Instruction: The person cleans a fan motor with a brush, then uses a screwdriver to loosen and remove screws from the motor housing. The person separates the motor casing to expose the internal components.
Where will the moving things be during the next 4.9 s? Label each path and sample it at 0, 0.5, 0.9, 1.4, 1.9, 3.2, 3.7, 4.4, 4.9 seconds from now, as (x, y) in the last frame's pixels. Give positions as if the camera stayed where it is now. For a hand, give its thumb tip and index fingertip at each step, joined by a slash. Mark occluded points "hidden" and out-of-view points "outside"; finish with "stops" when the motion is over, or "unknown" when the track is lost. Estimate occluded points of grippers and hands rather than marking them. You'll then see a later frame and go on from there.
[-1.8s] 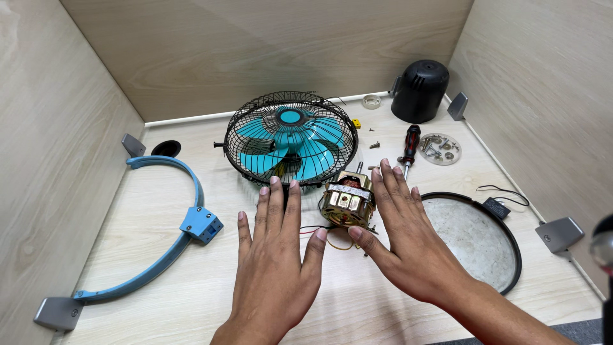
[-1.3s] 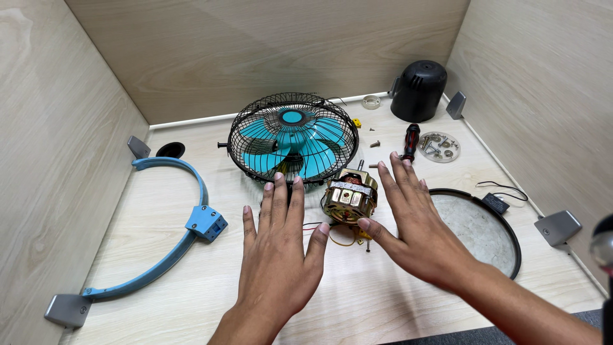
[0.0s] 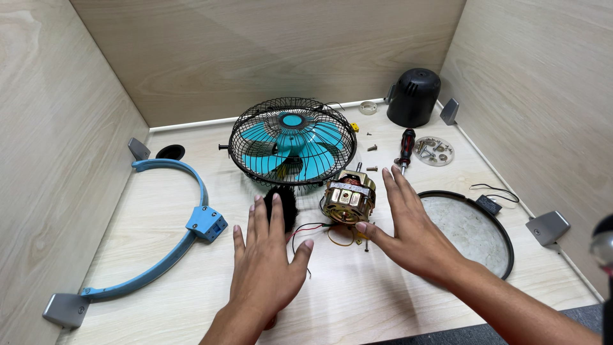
wooden brush with black bristles: (282, 222) (282, 222) (261, 237) (243, 208) (331, 183) (376, 170) (388, 192) (358, 177) (331, 170)
metal fan motor with wires: (349, 198) (349, 198) (349, 198) (349, 198) (349, 198) (331, 213) (295, 185) (296, 195) (286, 207)
left hand: (309, 244)/(274, 195) (261, 232)/(251, 233) (278, 265)/(261, 259) (266, 246)/(255, 246) (339, 214)/(339, 227) (339, 211)/(336, 216) (280, 182)/(294, 193) (274, 192)/(299, 204) (258, 208)/(290, 210)
right hand: (360, 227)/(384, 169) (342, 225)/(343, 202) (332, 229)/(333, 209) (335, 220)/(334, 216) (342, 207)/(333, 219) (381, 206)/(389, 188) (404, 224)/(410, 200) (378, 219)/(378, 181) (356, 216)/(355, 178)

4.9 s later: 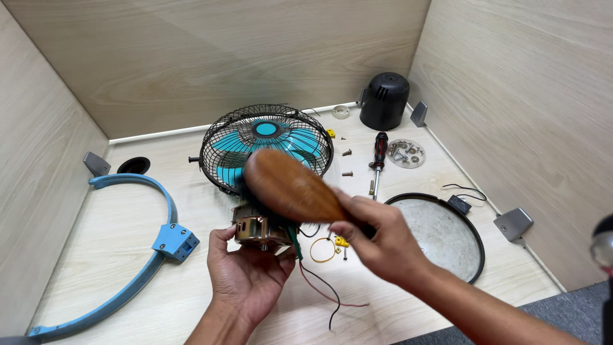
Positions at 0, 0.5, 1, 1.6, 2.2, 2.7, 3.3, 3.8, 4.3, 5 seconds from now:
wooden brush with black bristles: (302, 196) (325, 185) (325, 186) (300, 198) (315, 198) (307, 206) (279, 206) (300, 204) (328, 201) (308, 204)
metal fan motor with wires: (262, 222) (233, 210) (236, 218) (253, 231) (261, 225) (250, 221) (239, 230) (230, 213) (226, 215) (231, 212)
left hand: (232, 226)/(267, 225) (206, 224)/(250, 207) (205, 216)/(249, 198) (220, 195)/(257, 205) (261, 209)/(250, 197) (213, 196)/(250, 201) (193, 213)/(239, 211) (193, 218)/(237, 204) (188, 220)/(243, 205) (196, 220)/(244, 205)
right hand: (334, 229)/(332, 190) (349, 221)/(349, 181) (354, 220)/(352, 187) (330, 228)/(328, 186) (332, 212)/(342, 209) (326, 221)/(321, 231) (312, 233)/(309, 196) (334, 231)/(329, 189) (352, 227)/(353, 194) (334, 236)/(333, 205)

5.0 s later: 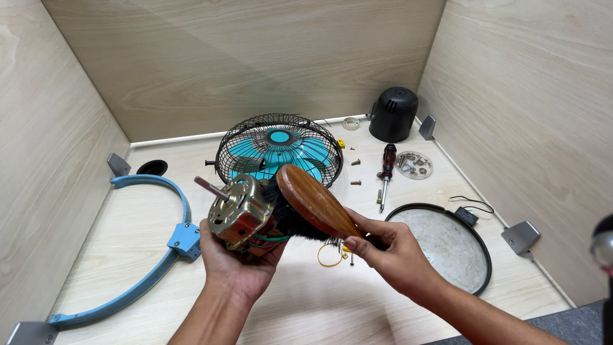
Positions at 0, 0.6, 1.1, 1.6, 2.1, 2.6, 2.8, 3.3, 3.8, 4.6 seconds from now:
wooden brush with black bristles: (318, 210) (315, 207) (307, 211) (314, 202) (317, 215) (311, 206) (325, 198) (399, 210) (431, 202) (436, 205)
metal fan motor with wires: (243, 216) (245, 218) (249, 229) (269, 235) (246, 224) (266, 239) (269, 241) (270, 248) (266, 250) (274, 237)
left hand: (210, 221)/(256, 209) (209, 226)/(251, 207) (213, 218)/(255, 207) (229, 201)/(278, 211) (208, 209)/(242, 211) (238, 216)/(274, 214) (240, 221)/(275, 217) (269, 245)/(250, 226) (284, 246)/(241, 230) (312, 237)/(255, 229)
right hand: (343, 242)/(343, 213) (336, 236)/(335, 213) (336, 241)/(331, 213) (337, 224)/(342, 212) (345, 241)/(340, 222) (341, 229)/(336, 219) (349, 222)/(351, 206) (416, 240)/(426, 226) (438, 233)/(455, 221) (390, 210)/(393, 196)

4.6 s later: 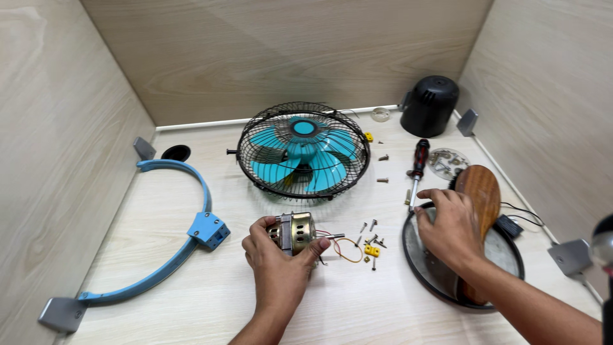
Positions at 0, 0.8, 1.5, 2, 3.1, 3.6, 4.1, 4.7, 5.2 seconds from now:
metal fan motor with wires: (292, 234) (288, 237) (290, 240) (293, 253) (287, 250) stops
red and black screwdriver: (418, 172) (412, 166) (395, 175) (371, 199) (343, 193) (367, 236) (359, 246) (355, 243) (351, 245)
left hand: (333, 238)/(273, 224) (326, 242)/(275, 216) (324, 257)/(279, 222) (331, 274)/(277, 230) (321, 265)/(276, 228) (323, 265)/(275, 229) (323, 271)/(274, 225) stops
right hand: (416, 212)/(420, 197) (411, 208)/(407, 192) (407, 163)/(403, 159) (391, 174)/(388, 175) (356, 210)/(349, 186) (386, 246)/(368, 222) (374, 255)/(359, 232) (375, 256)/(352, 225) (371, 258)/(357, 229)

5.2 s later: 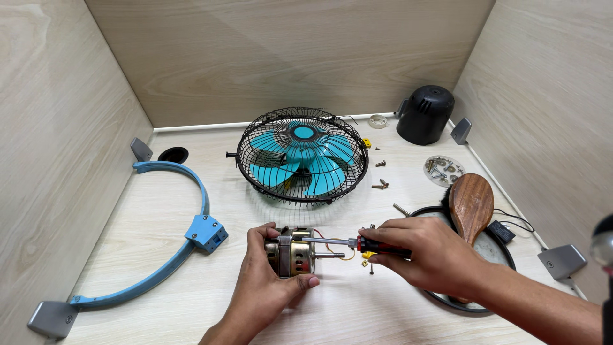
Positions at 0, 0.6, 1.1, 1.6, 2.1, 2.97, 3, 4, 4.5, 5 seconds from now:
left hand: (323, 275)/(279, 232) (323, 277)/(281, 233) (320, 283)/(279, 230) (322, 272)/(277, 230) (324, 280)/(278, 231) (321, 285)/(278, 231) (321, 285)/(278, 232) (322, 291)/(279, 229) stops
right hand: (373, 260)/(359, 232) (372, 255)/(371, 247) (375, 260)/(357, 237) (384, 261)/(353, 236) (388, 255)/(360, 233) (388, 235)/(388, 234) (387, 231)/(389, 236) (392, 238)/(386, 230) (392, 225)/(392, 238) (396, 216)/(387, 217)

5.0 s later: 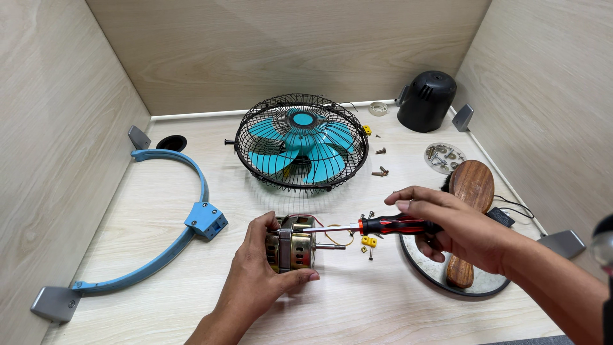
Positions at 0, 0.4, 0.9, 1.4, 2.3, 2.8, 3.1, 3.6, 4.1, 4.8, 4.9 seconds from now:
right hand: (396, 202)/(387, 204) (397, 217)/(396, 193) (403, 200)/(393, 196) (397, 226)/(400, 189) (393, 220)/(394, 235) (393, 220)/(390, 224) (399, 229)/(395, 227) (398, 210)/(395, 216) (398, 239)/(396, 208) (404, 230)/(404, 206) (404, 232)/(401, 209)

